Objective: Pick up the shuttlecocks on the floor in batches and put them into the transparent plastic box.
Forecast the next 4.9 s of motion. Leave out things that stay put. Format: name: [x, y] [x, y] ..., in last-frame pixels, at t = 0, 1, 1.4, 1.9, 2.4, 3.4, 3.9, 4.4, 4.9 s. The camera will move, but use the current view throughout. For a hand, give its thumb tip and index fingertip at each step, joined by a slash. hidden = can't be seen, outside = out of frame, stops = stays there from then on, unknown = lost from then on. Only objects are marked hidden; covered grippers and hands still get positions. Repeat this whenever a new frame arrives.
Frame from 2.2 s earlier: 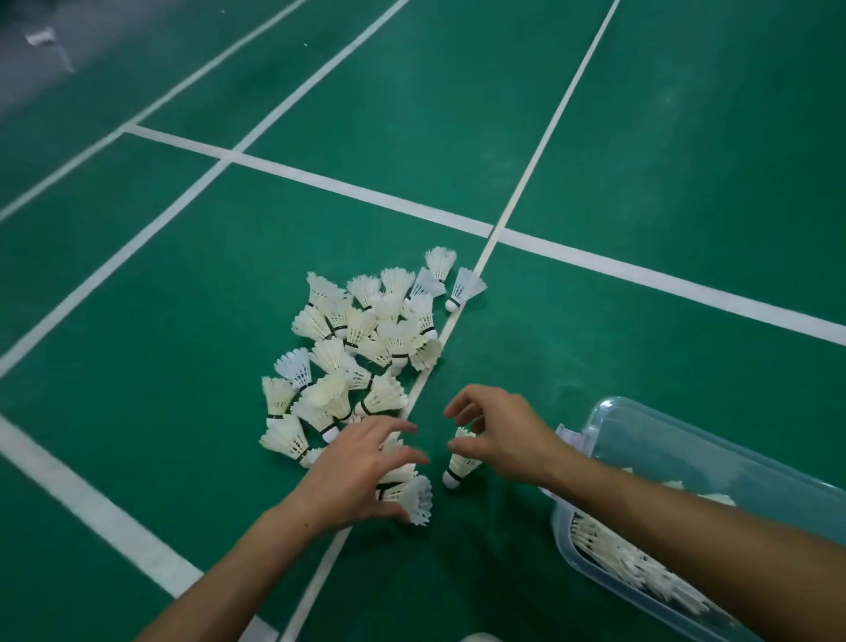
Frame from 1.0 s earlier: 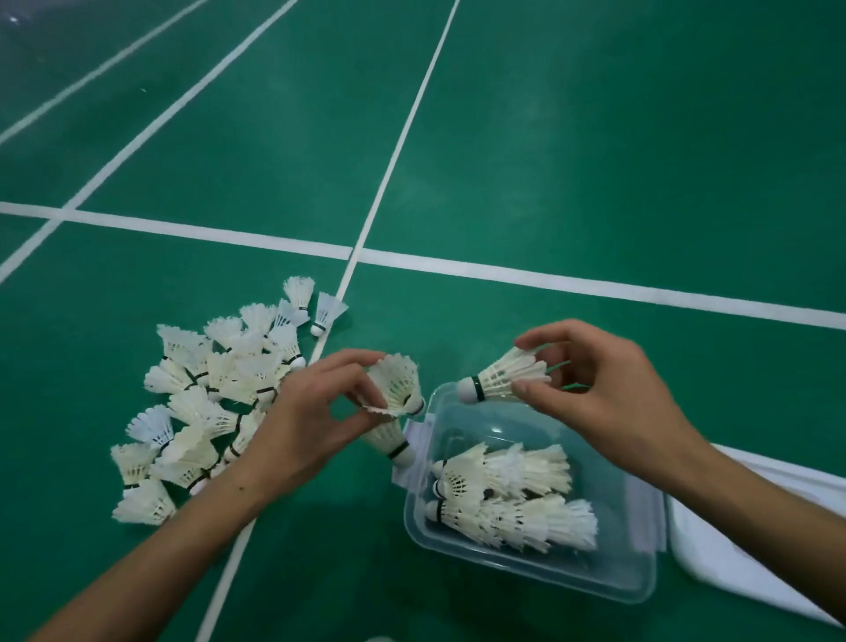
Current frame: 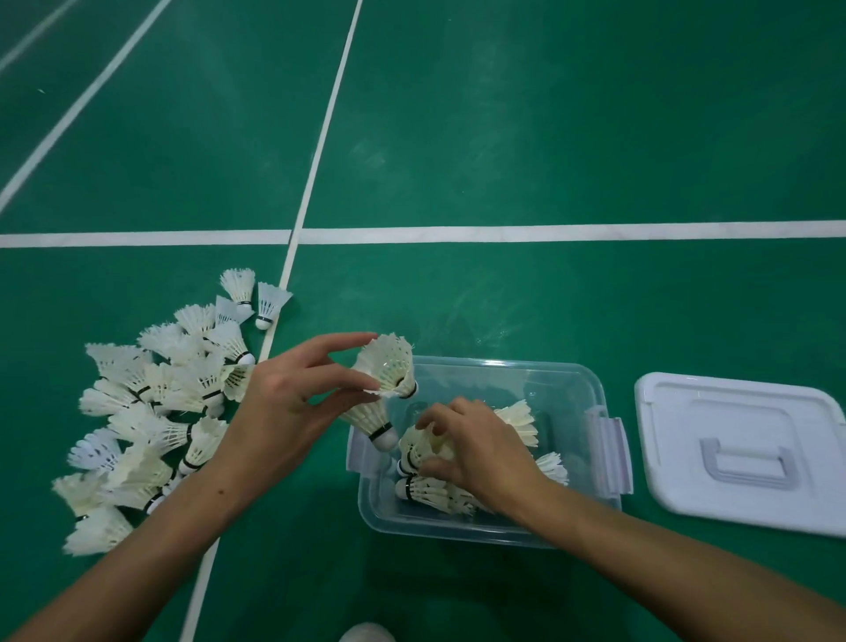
white feather shuttlecock: [389, 365] [486, 416] [460, 441] [474, 432] hidden hidden hidden hidden hidden
white feather shuttlecock: [371, 422] [413, 399] [401, 431] [437, 456] [500, 416] [473, 432] [425, 448] hidden hidden
white feather shuttlecock: [139, 469] [139, 469] [139, 469] [139, 469] [139, 469] [139, 469] [139, 469] [139, 469] [166, 457]
left hand: [369, 389]/[375, 387] [423, 378]/[432, 347] [412, 413]/[411, 386] [468, 437]/[467, 382] [487, 449]/[473, 373] [485, 462]/[471, 389] [291, 380]/[259, 327] [148, 508]/[121, 457] [180, 540]/[158, 481]
right hand: [415, 467]/[418, 422] [500, 449]/[506, 438] [464, 461]/[469, 455] [478, 456]/[481, 404] [516, 433]/[525, 424] [488, 462]/[500, 442] [323, 384]/[331, 349] [173, 491]/[180, 454] [209, 507]/[185, 477]

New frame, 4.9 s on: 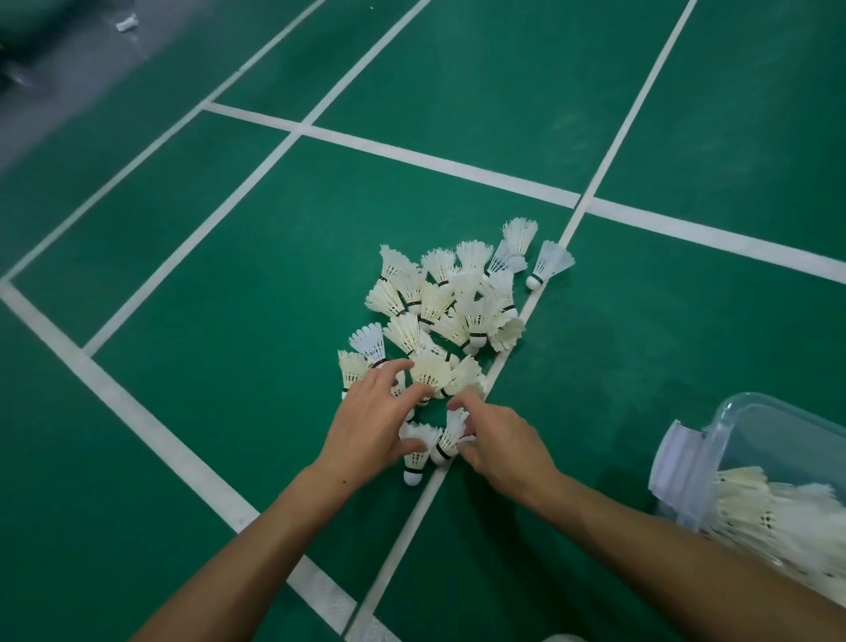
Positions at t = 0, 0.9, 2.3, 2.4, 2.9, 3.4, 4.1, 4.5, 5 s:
white feather shuttlecock: [452, 434] [666, 421] [843, 527] [841, 528] outside hidden hidden hidden hidden
white feather shuttlecock: [418, 450] [561, 455] [756, 562] [763, 567] [774, 576] outside [780, 595] [774, 589] [774, 583]
white feather shuttlecock: [428, 372] [566, 369] [834, 509] outside outside outside outside outside outside
left hand: [431, 454]/[428, 394] [571, 423]/[568, 404] outside/[842, 503] outside/[845, 509] outside outside outside outside outside
right hand: [464, 439]/[452, 401] [688, 443]/[690, 379] outside outside outside outside outside outside outside

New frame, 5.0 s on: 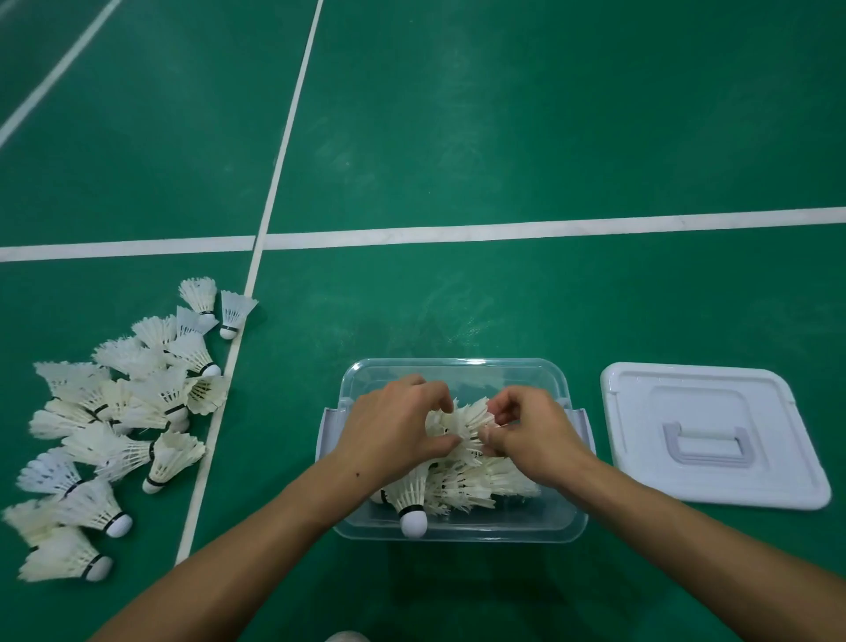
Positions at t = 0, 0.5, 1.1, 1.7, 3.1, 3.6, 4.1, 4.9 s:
white feather shuttlecock: [408, 498] [415, 497] [484, 430] [517, 402] [481, 444] hidden hidden hidden
white feather shuttlecock: [468, 425] [487, 420] hidden hidden hidden hidden hidden hidden
white feather shuttlecock: [205, 393] [205, 393] [205, 393] [205, 393] [205, 393] [205, 393] [197, 397] [251, 359]
white feather shuttlecock: [168, 393] [168, 393] [168, 393] [168, 393] [168, 393] [168, 393] [164, 390] [191, 346]
white feather shuttlecock: [143, 412] [143, 412] [143, 412] [143, 412] [143, 412] hidden hidden [186, 386]
left hand: [466, 429]/[453, 400] [487, 454]/[478, 378] [486, 395]/[475, 370] [504, 442]/[492, 386] [336, 346]/[306, 303] [152, 385]/[117, 359] [171, 400]/[145, 369] [183, 361]/[171, 340]
right hand: [487, 437]/[490, 419] [489, 431]/[485, 384] [514, 433]/[515, 424] [536, 416]/[535, 409] [409, 349]/[402, 314] [199, 348]/[199, 324] [199, 386]/[176, 363] [259, 338]/[242, 317]

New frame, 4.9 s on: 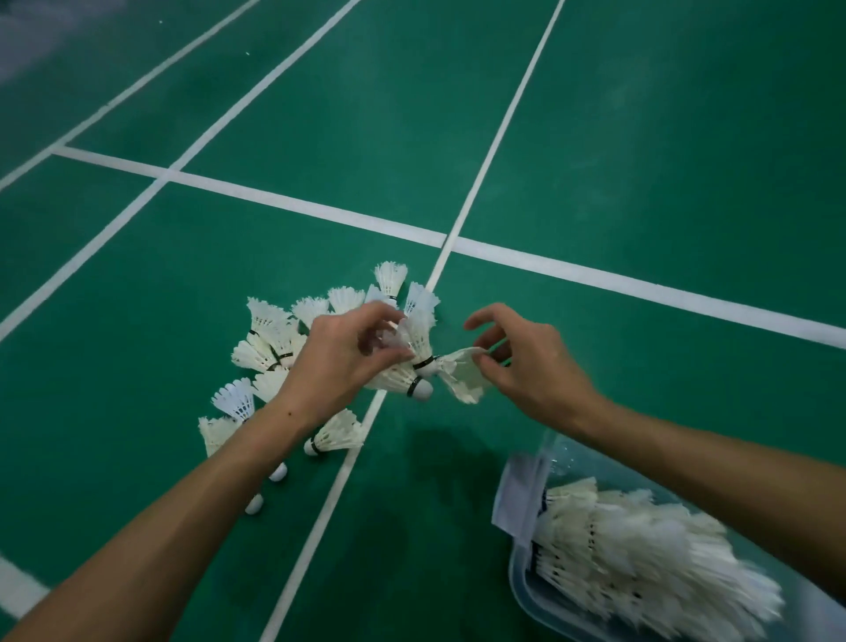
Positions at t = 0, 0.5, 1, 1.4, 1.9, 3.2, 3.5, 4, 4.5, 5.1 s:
white feather shuttlecock: [461, 373] [661, 467] [579, 488] [569, 475] stops
white feather shuttlecock: [414, 342] [598, 399] [566, 391] [567, 404] [597, 433] [597, 479] [608, 482] stops
white feather shuttlecock: [400, 380] [584, 457] [560, 453] [560, 467] [565, 487] [583, 502] [653, 545] [686, 518] [672, 512] [654, 507]
left hand: [409, 357]/[403, 331] [596, 429]/[583, 388] [564, 420]/[552, 388] [569, 434]/[553, 417] [601, 451]/[615, 420] [607, 469]/[625, 432] [686, 519]/[713, 461] [747, 503]/[756, 438] [635, 538]/[647, 470] [654, 536]/[651, 469]
right hand: [476, 356]/[469, 330] [688, 462]/[717, 447] [601, 473]/[618, 487] [595, 470]/[610, 482] [662, 486]/[679, 456] [606, 506]/[600, 496] [661, 538]/[662, 479] [720, 534]/[723, 522] [681, 541]/[687, 534] [660, 526]/[653, 492]

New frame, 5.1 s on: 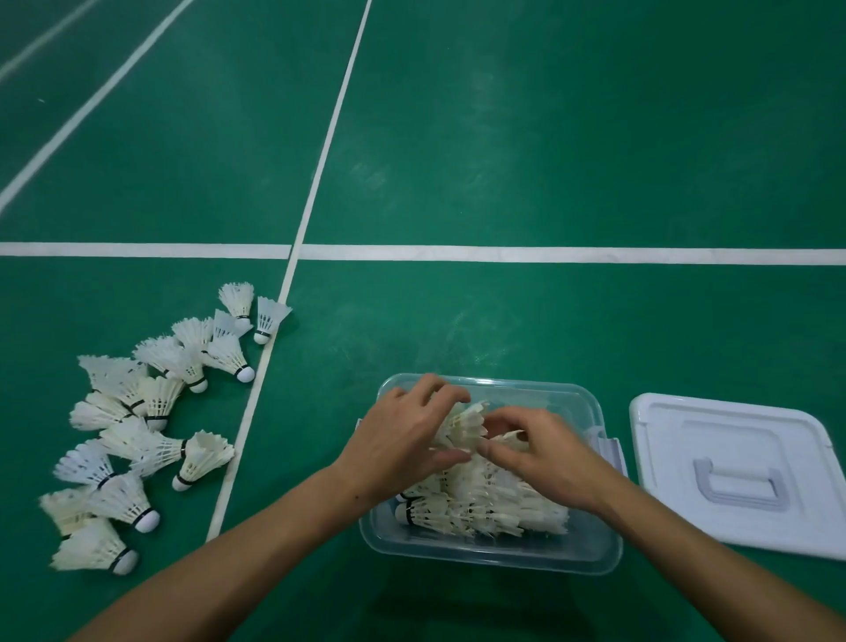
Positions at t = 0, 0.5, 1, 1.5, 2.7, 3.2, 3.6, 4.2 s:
bluish-white plastic shuttlecock: [268, 319] [268, 319] [268, 319] [266, 330] [520, 410] [508, 425] [492, 419] hidden
white feather shuttlecock: [229, 357] [229, 357] [229, 357] [240, 361] [450, 400] [452, 411] [449, 400] [512, 417]
white feather shuttlecock: [188, 368] [188, 368] [188, 368] [210, 390] [378, 446] [379, 462] [362, 469] [436, 452]
left hand: [472, 451]/[463, 399] [349, 367]/[320, 316] [191, 380]/[162, 341] [238, 367]/[227, 337] [445, 422]/[459, 353] [443, 427]/[457, 371] [434, 410]/[444, 406] [518, 405]/[532, 397]
right hand: [476, 442]/[475, 417] [401, 356]/[406, 317] [225, 339]/[232, 307] [272, 333]/[260, 295] [542, 426]/[541, 377] [522, 432]/[517, 389] [499, 432]/[496, 398] [523, 433]/[525, 403]

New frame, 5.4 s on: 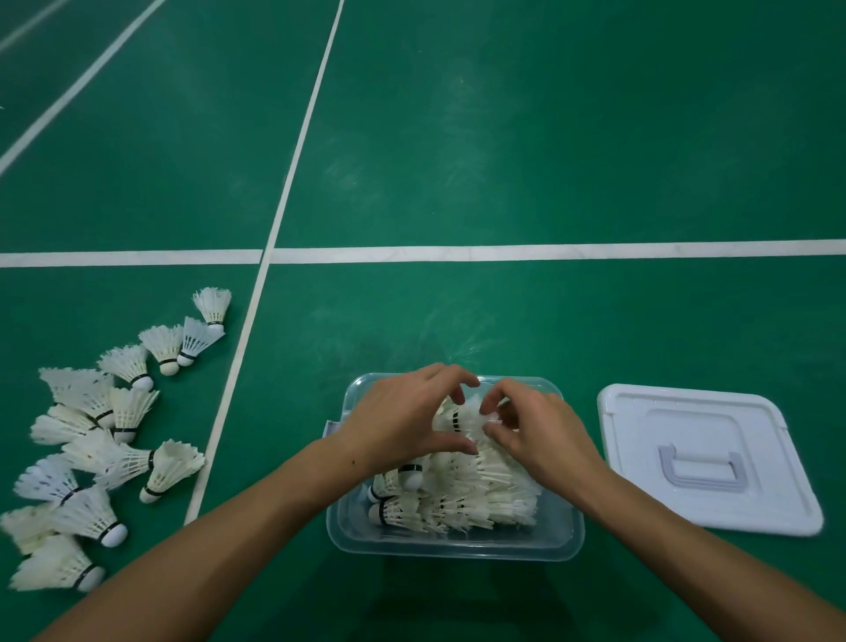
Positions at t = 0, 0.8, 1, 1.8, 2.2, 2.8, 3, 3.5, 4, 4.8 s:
white feather shuttlecock: [411, 473] [467, 432] [504, 403] [527, 410] [498, 418] [508, 420] [497, 423] [497, 423] hidden hidden
white feather shuttlecock: [172, 469] [172, 469] [172, 469] [172, 469] [172, 469] [172, 469] [172, 469] [172, 469] [172, 469] [186, 458]
left hand: [482, 447]/[479, 381] [531, 455]/[538, 345] [532, 437]/[518, 348] [512, 437]/[498, 384] [509, 440]/[498, 393] [509, 442]/[493, 398] [506, 440]/[489, 382] [214, 354]/[179, 298] [81, 479]/[48, 434] [142, 470]/[112, 453]
right hand: [481, 425]/[484, 407] [501, 427]/[500, 412] [525, 423]/[536, 423] [536, 427]/[550, 430] [506, 428]/[516, 424] [526, 443]/[534, 402] [531, 426]/[542, 380] [301, 356]/[304, 290] [141, 439]/[145, 390] [183, 465]/[163, 422]

